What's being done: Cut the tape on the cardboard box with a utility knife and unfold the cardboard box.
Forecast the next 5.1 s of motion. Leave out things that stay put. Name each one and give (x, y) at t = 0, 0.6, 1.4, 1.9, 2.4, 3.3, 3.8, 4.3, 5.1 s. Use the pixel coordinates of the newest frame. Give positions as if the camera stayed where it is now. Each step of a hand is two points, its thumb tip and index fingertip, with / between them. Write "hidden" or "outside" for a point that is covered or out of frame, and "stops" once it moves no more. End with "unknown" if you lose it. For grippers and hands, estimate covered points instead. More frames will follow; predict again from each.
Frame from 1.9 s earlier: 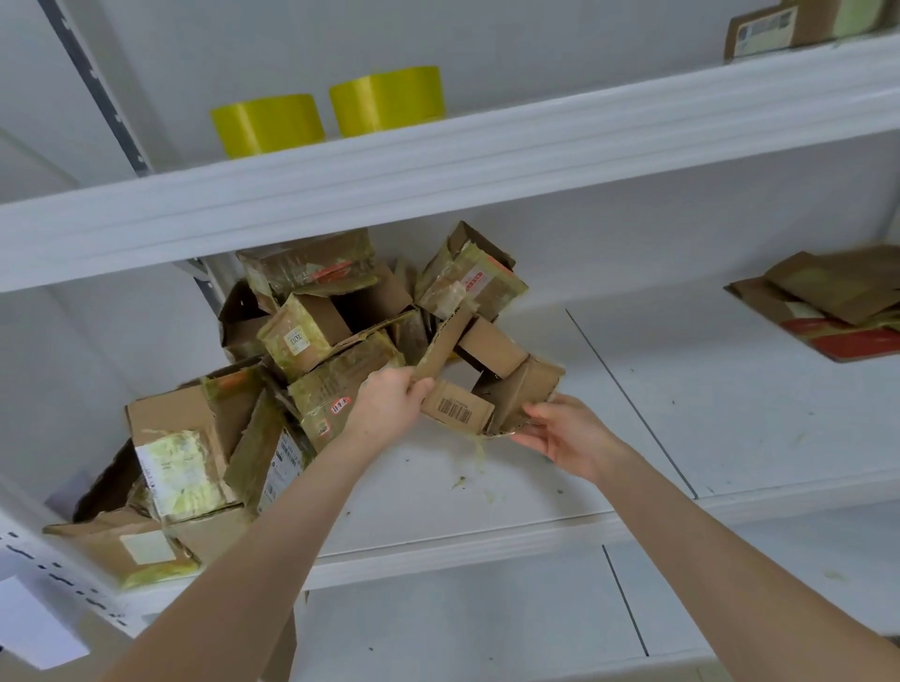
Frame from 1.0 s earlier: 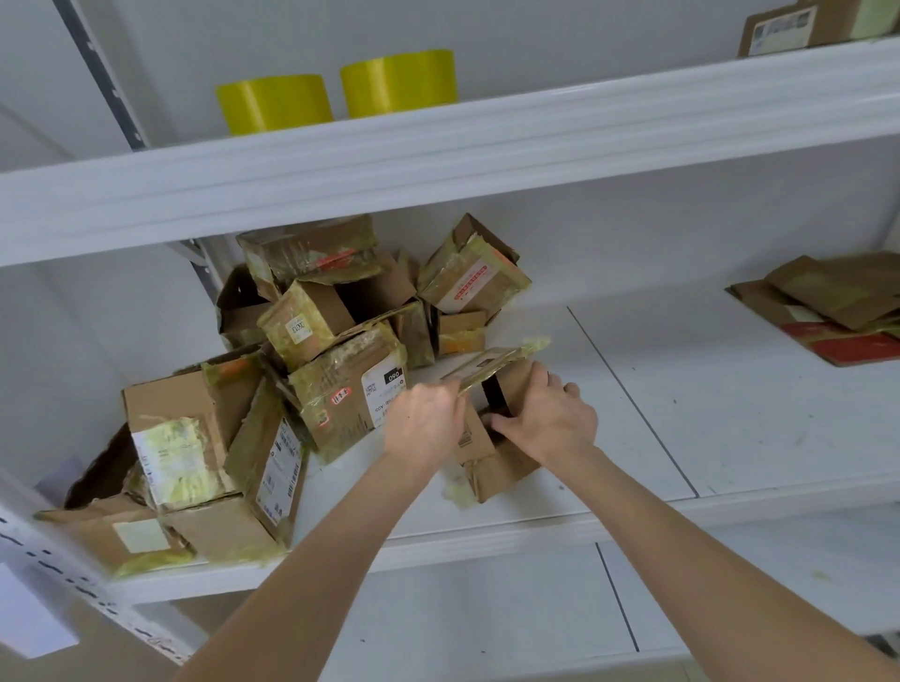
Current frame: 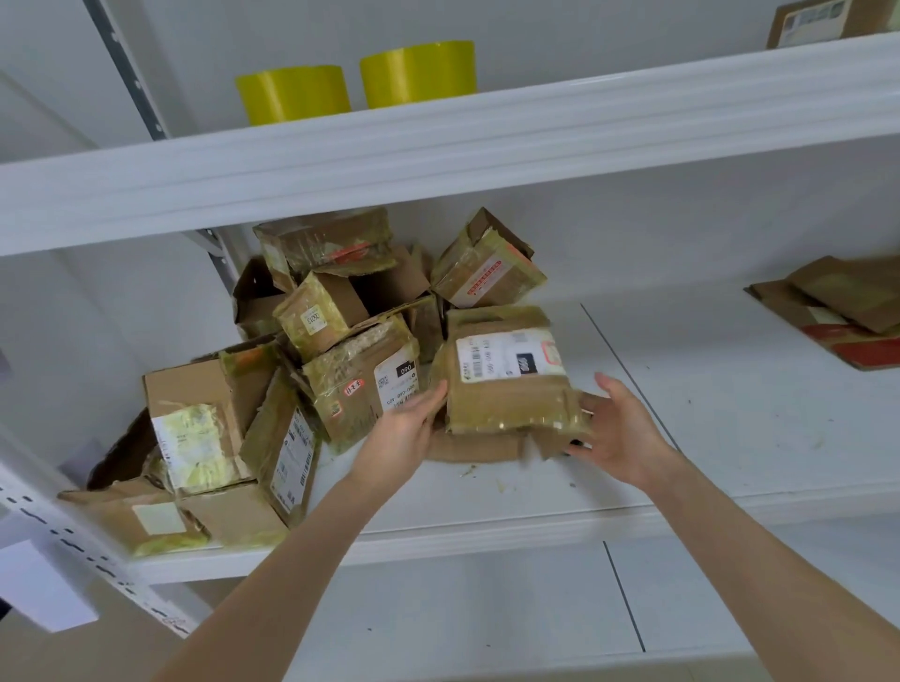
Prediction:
small cardboard box with barcode and shipping label: (506, 382) (490, 368) (513, 363) (468, 381) (485, 426) (503, 448) (492, 450) (497, 441) (498, 438)
left hand: (421, 418)/(440, 375) (426, 337)/(413, 344) (458, 346)/(455, 368) (424, 361)/(431, 382) (453, 439)/(447, 429) (496, 412)/(489, 384) (463, 417)/(430, 389) (496, 426)/(481, 395) (480, 432)/(462, 403)
right hand: (585, 382)/(552, 395) (536, 404)/(540, 370) (524, 378)/(550, 378) (547, 402)/(523, 386) (548, 417)/(527, 407) (507, 407)/(511, 381) (497, 407)/(498, 380) (501, 419)/(503, 391) (518, 432)/(524, 404)

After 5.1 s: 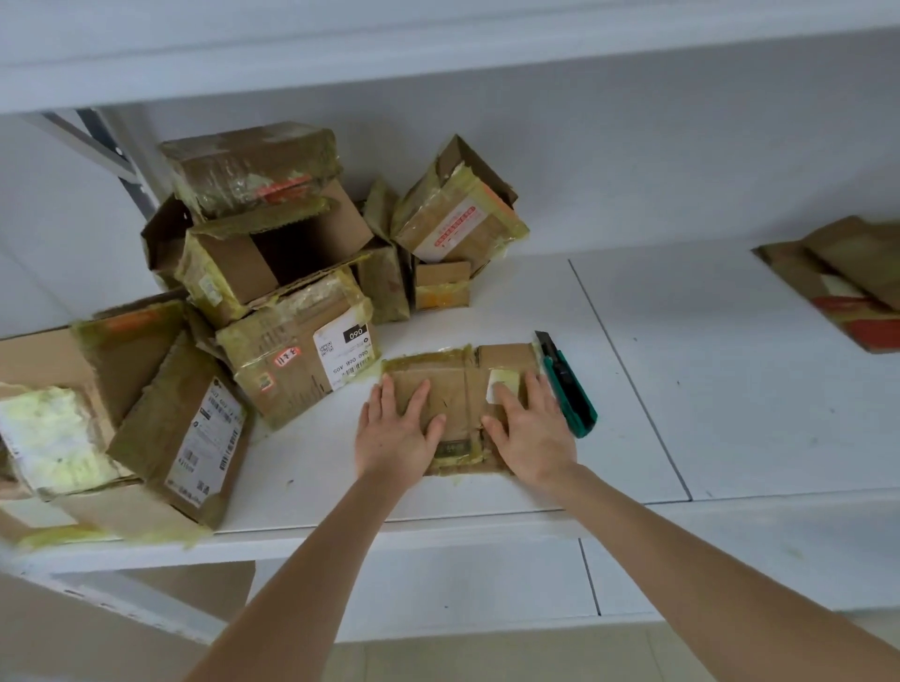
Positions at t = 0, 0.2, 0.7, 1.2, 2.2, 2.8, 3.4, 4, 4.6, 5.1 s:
small cardboard box with barcode and shipping label: (467, 408) (465, 404) (491, 327) (770, 296) (874, 232) stops
small cardboard box with yellow tape: (273, 255) (273, 255) (273, 255) (273, 255) (273, 255) (273, 255) (273, 255) (292, 236) (426, 302) (430, 349)
left hand: (440, 411)/(423, 375) (431, 407)/(406, 377) (441, 351)/(414, 333) (809, 322)/(776, 308) (863, 313)/(839, 249) (649, 396)/(624, 337) (313, 286)/(250, 230) (249, 237)/(223, 233) (297, 247)/(287, 242) (387, 379)/(366, 341)
right hand: (483, 414)/(494, 379) (510, 414)/(540, 365) (599, 332)/(609, 292) outside outside (676, 371)/(666, 316) (385, 297)/(403, 257) (340, 200)/(342, 197) (458, 261)/(459, 262) (457, 373)/(479, 339)

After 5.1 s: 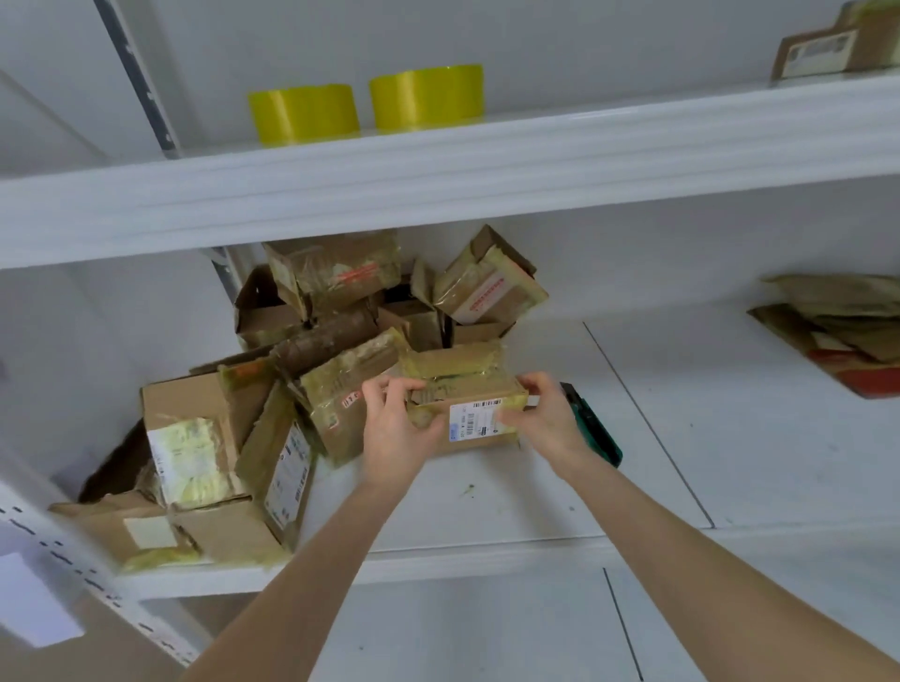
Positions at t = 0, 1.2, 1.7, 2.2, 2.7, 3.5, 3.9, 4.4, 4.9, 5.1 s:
small cardboard box with yellow tape: (465, 398) (468, 408) (470, 413) (468, 413) (466, 401) (465, 409) (462, 414) (448, 416) (451, 414) (469, 388)
green utility knife: (593, 427) (550, 436) (563, 449) (562, 452) (571, 439) (524, 395) (531, 419) (524, 477) (539, 472) (542, 425)
left hand: (440, 417)/(423, 385) (466, 438)/(464, 359) (467, 445)/(466, 367) (469, 442)/(470, 369) (475, 428)/(455, 352) (471, 357)/(452, 344) (468, 366)/(453, 352) (449, 376)/(435, 361) (453, 369)/(436, 361) (463, 359)/(439, 346)
right hand: (496, 413)/(513, 384) (532, 430)/(545, 437) (553, 437)/(553, 408) (551, 437)/(536, 410) (559, 427)/(559, 420) (514, 381)/(517, 386) (518, 415)/(515, 379) (517, 459)/(499, 436) (526, 459)/(535, 468) (535, 417)/(544, 428)

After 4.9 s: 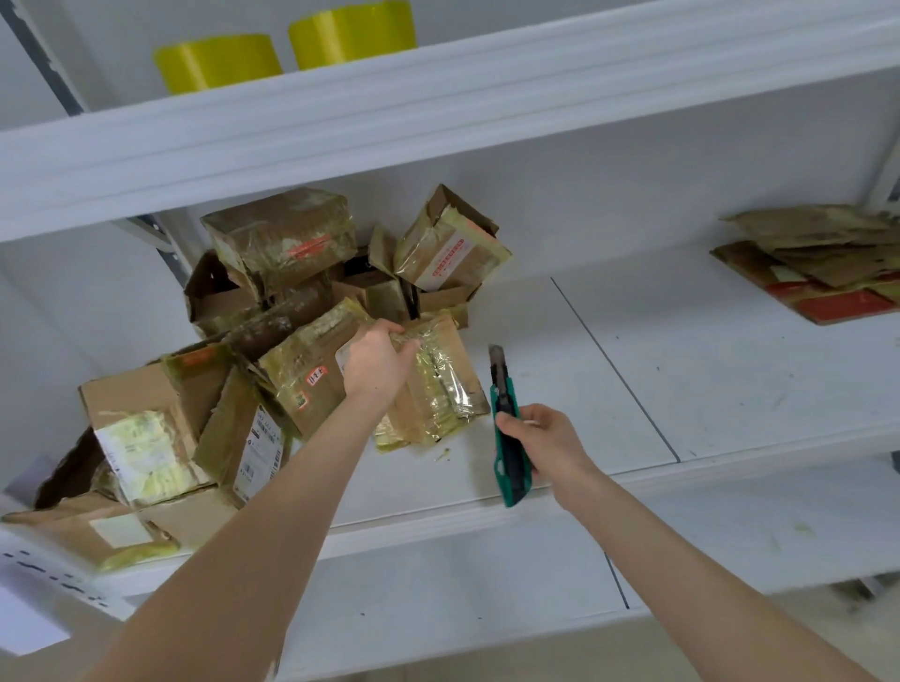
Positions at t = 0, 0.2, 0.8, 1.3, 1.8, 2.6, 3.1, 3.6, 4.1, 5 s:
small cardboard box with yellow tape: (426, 382) (439, 354) (421, 377) (440, 376) (444, 378) (440, 372) (448, 386) (452, 384) (452, 355) (454, 370)
green utility knife: (508, 427) (505, 381) (469, 336) (529, 377) (525, 394) (536, 451) (531, 377) (544, 385) stops
left hand: (416, 335)/(400, 329) (424, 323)/(399, 313) (392, 378)/(367, 366) (460, 407)/(434, 333) (457, 411)/(436, 334) (480, 397)/(432, 330) (442, 361)/(423, 336) (441, 357)/(424, 354) (434, 352)/(422, 303) (444, 334)/(425, 330)
right hand: (495, 417)/(504, 425) (501, 375)/(511, 384) (476, 331)/(484, 336) (518, 369)/(526, 365) (521, 389)/(511, 362) (526, 433)/(520, 409) (535, 384)/(549, 361) (463, 379)/(461, 407) (473, 362)/(462, 385) (454, 357)/(492, 346)

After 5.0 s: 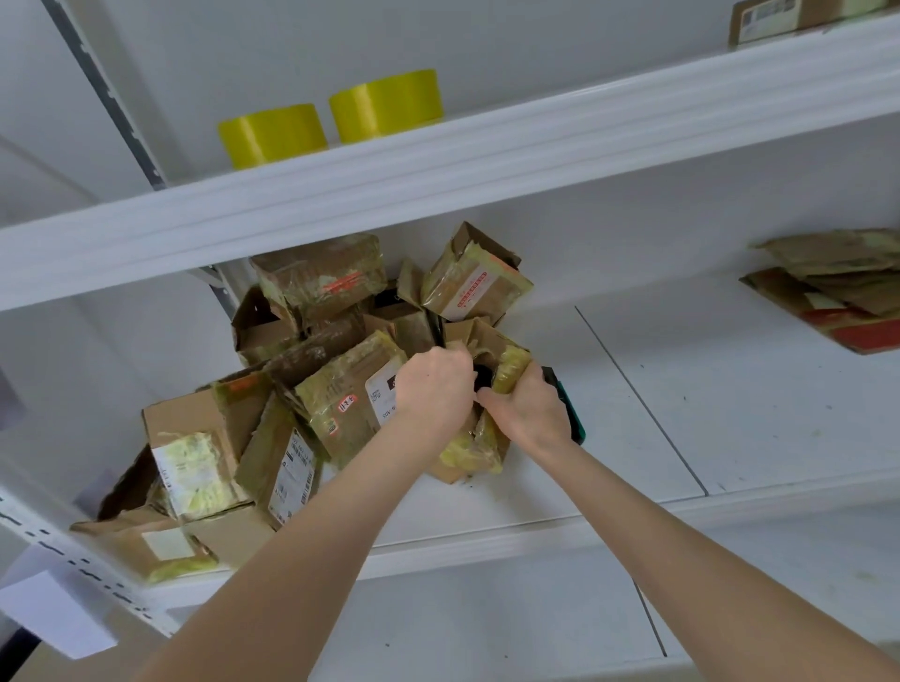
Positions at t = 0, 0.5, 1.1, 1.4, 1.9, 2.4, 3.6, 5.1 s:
small cardboard box with yellow tape: (475, 398) (462, 398) (486, 413) (478, 405) (463, 387) (487, 394) (480, 389) (495, 444)
left hand: (465, 364)/(447, 360) (433, 333)/(414, 361) (485, 339)/(466, 359) (477, 338)/(461, 350) (459, 386)/(401, 377) (415, 401)/(439, 386) (452, 438)/(425, 364) (434, 447)/(425, 444)
right hand: (475, 386)/(512, 375) (514, 379)/(500, 391) (483, 376)/(525, 351) (533, 363)/(539, 389) (530, 380)/(527, 402) (581, 378)/(551, 402) (510, 367)/(528, 374) (552, 400)/(564, 384)

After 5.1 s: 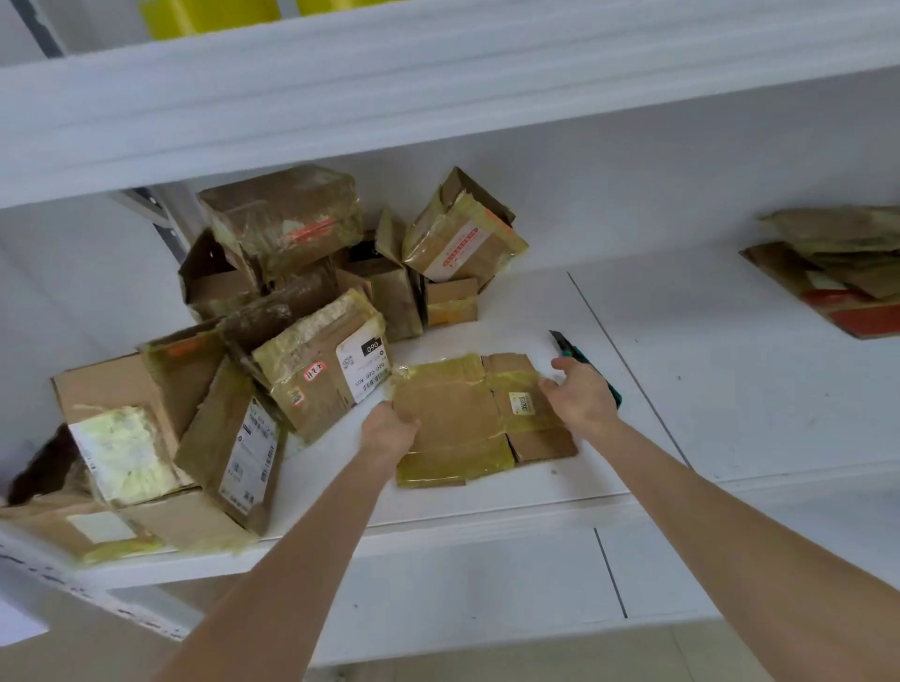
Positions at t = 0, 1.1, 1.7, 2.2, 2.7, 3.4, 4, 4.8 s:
small cardboard box with yellow tape: (478, 419) (470, 414) (477, 413) (474, 416) (713, 356) outside outside outside
left hand: (412, 421)/(402, 416) (459, 411)/(443, 376) (459, 429)/(438, 391) (434, 422)/(410, 401) (585, 359)/(550, 359) (867, 265)/(837, 261) outside (733, 366)/(692, 320)
right hand: (542, 375)/(555, 357) (465, 400)/(471, 367) (474, 423)/(474, 390) (523, 411)/(551, 370) (742, 353)/(748, 318) outside outside (746, 353)/(727, 298)

